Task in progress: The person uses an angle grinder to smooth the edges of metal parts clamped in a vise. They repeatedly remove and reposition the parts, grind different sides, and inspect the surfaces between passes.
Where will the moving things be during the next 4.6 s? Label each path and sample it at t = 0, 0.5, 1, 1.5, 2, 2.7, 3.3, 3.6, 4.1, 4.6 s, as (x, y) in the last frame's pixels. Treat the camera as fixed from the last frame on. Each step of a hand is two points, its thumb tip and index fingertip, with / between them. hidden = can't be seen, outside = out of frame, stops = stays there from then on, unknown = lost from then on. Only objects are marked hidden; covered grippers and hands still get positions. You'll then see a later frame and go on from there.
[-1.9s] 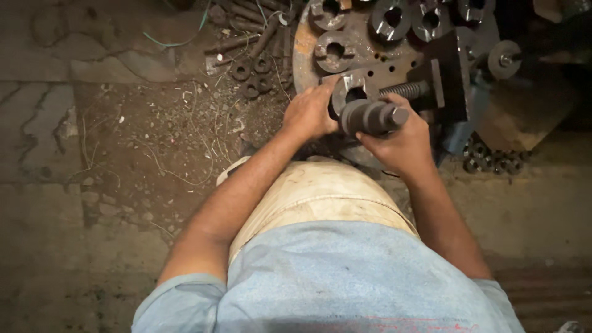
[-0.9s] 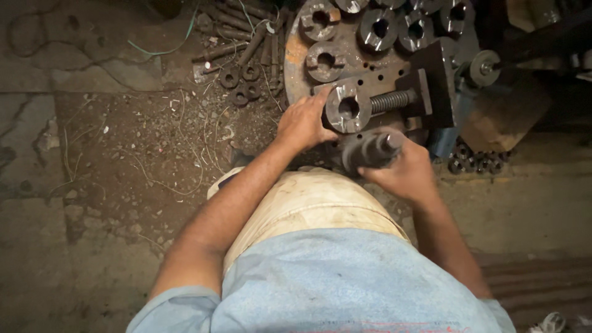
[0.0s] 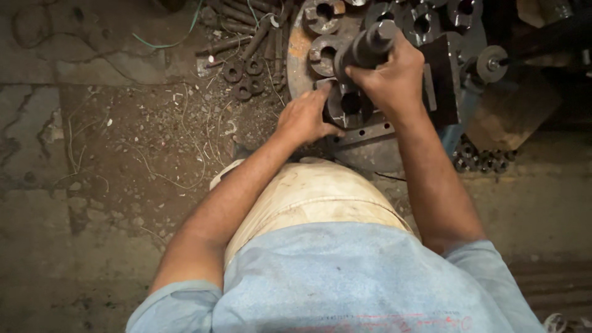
stepped steel shaft: (365, 49) (362, 50) (361, 50) (360, 52) (365, 99) (406, 152) (415, 148) stops
slotted steel ring: (350, 105) (348, 103) (347, 103) (347, 102) (344, 99) (350, 102) (347, 102) (385, 110) (432, 95) (457, 88)
left hand: (340, 138)/(327, 84) (339, 138)/(324, 83) (340, 137)/(324, 81) (340, 137)/(326, 81) (340, 135)/(331, 79) (339, 124)/(322, 73) (339, 108)/(325, 120) (376, 120)/(364, 105) (432, 85)/(441, 55) (246, 109)/(240, 95)
right hand: (349, 68)/(369, 40) (346, 72)/(363, 42) (346, 71)/(362, 41) (347, 74)/(360, 43) (354, 117)/(370, 85) (390, 153)/(412, 141) (466, 157)/(496, 148) (422, 134)/(442, 103) (430, 106)/(454, 84) (460, 91)/(485, 86)

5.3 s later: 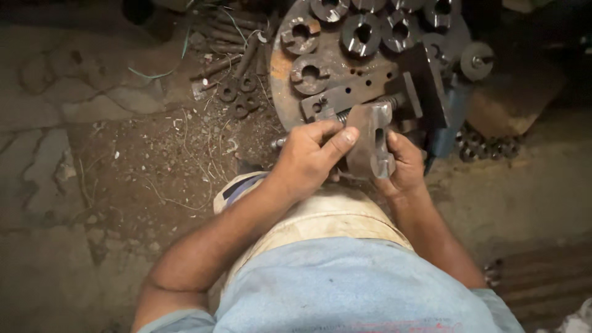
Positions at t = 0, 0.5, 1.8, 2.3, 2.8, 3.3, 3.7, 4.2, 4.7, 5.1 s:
slotted steel ring: (370, 141) (364, 146) hidden (457, 148) (425, 102) (439, 85) (429, 89) (432, 94) stops
thin steel handle rod: hidden hidden hidden hidden hidden hidden hidden (256, 89) (280, 138) (297, 175)
threaded vise screw: (342, 118) (342, 118) (342, 118) (342, 118) (342, 118) (342, 118) (342, 118) (342, 118) (342, 118) (355, 126)
left hand: (351, 136)/(355, 142) (351, 143)/(351, 147) (422, 181)/(426, 169) (441, 137)/(466, 108) (391, 118)/(403, 104) (223, 165)/(230, 156) (260, 155)/(267, 155) (257, 91)/(257, 86) (302, 203)/(311, 184) (312, 222)/(321, 219)
right hand: (394, 133)/(370, 126) (378, 142)/(350, 145) (380, 160)/(381, 131) (410, 162)/(418, 133) (444, 108)/(465, 93) (448, 82)/(471, 76) (455, 84)/(472, 73) (505, 152)/(505, 147) (298, 207)/(321, 165) (306, 185)/(350, 170)

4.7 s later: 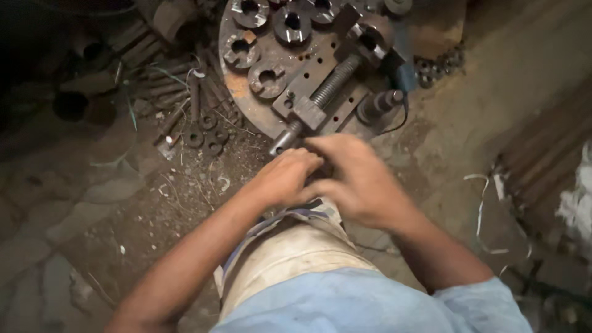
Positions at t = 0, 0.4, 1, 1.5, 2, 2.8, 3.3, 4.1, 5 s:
blue angle grinder: (398, 57) (398, 57) (398, 57) (398, 57) (398, 57) (398, 57) (430, 35) (395, 124) (363, 4)
thin steel handle rod: (270, 142) (301, 165) (312, 179) (312, 178) (306, 182) (299, 174) (294, 168) hidden hidden
threaded vise screw: (320, 99) (323, 102) (323, 105) (323, 102) (320, 112) (330, 93) (330, 93) (330, 93) hidden
left hand: (315, 189)/(314, 169) (331, 203)/(337, 196) (338, 194)/(333, 195) (257, 138)/(263, 121) (314, 203)/(311, 200) (307, 189)/(319, 180) (273, 145)/(273, 126) (342, 138)/(346, 134) (342, 91)/(336, 98)
right hand: (320, 187)/(319, 143) (312, 171)/(341, 138) (350, 177)/(357, 176) (327, 200)/(336, 185) (320, 215)/(326, 214) (383, 131)/(383, 125) (390, 88)/(405, 81) (409, 302)/(392, 272) (408, 188)/(413, 191)

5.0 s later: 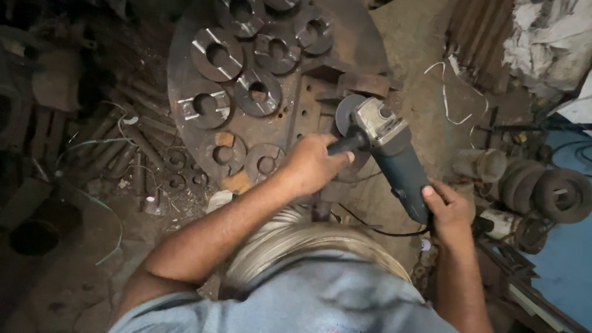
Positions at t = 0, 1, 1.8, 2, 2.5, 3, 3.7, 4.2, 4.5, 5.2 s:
blue angle grinder: (393, 153) (391, 134) (387, 142) (383, 139) (379, 138) (381, 136) (387, 138) (397, 133) (386, 133) (407, 143)
left hand: (351, 158)/(340, 154) (363, 149)/(361, 139) (349, 142)/(346, 136) (347, 142)/(347, 134) (341, 148)/(339, 146) (343, 143)/(340, 138) (355, 142)/(348, 140) (358, 134)/(352, 129) (341, 136)/(338, 124) (364, 136)/(360, 123)
right hand: (426, 190)/(425, 180) (448, 163)/(439, 164) (415, 180)/(425, 158) (416, 181)/(422, 158) (417, 183)/(422, 164) (414, 181)/(417, 162) (423, 178)/(426, 157) (429, 175)/(439, 157) (410, 173)/(418, 153) (427, 187)/(435, 171)

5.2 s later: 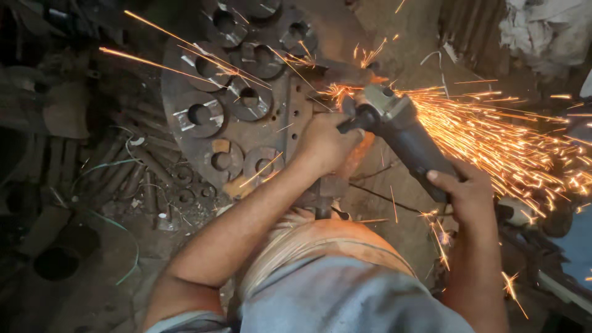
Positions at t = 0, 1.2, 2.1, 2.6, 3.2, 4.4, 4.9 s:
blue angle grinder: (404, 135) (404, 135) (400, 143) (401, 148) (403, 148) (366, 172) (382, 158)
left hand: (361, 133)/(356, 121) (357, 136)/(352, 133) (357, 139)/(348, 126) (363, 143)/(348, 127) (361, 139)/(348, 128) (312, 180)/(295, 172) (334, 190)/(315, 189)
right hand: (434, 179)/(441, 162) (429, 179)/(440, 162) (420, 191)/(438, 175) (415, 197)/(432, 180) (411, 194)/(426, 175) (421, 231)/(404, 183) (430, 192)/(410, 148)

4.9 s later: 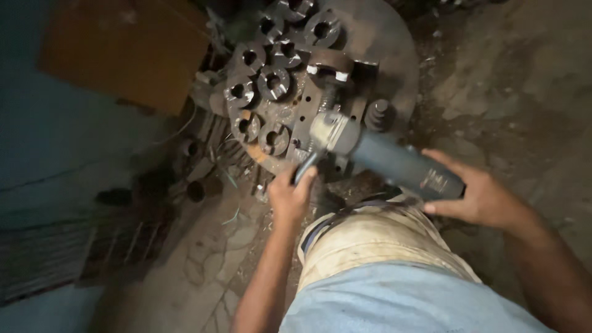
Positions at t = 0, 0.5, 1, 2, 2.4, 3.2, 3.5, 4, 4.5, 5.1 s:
blue angle grinder: (377, 155) (382, 105) (395, 100) (420, 115) (421, 118) (417, 123) (413, 127) (405, 127) (409, 134) (398, 136)
left hand: (312, 172)/(304, 169) (319, 121)/(306, 124) (335, 116)/(324, 121) (349, 124)/(337, 128) (350, 124)/(343, 127) (348, 120)/(338, 121) (339, 127)/(331, 127) (334, 125)/(326, 124) (338, 122)/(329, 119) (327, 133)/(319, 132)
right hand: (433, 211)/(426, 154) (427, 149)/(427, 107) (454, 144)/(460, 109) (496, 178)/(515, 154) (489, 182)/(509, 157) (486, 191)/(515, 164) (479, 198)/(504, 174) (460, 206)/(484, 183) (458, 208)/(485, 187) (448, 215)/(479, 193)

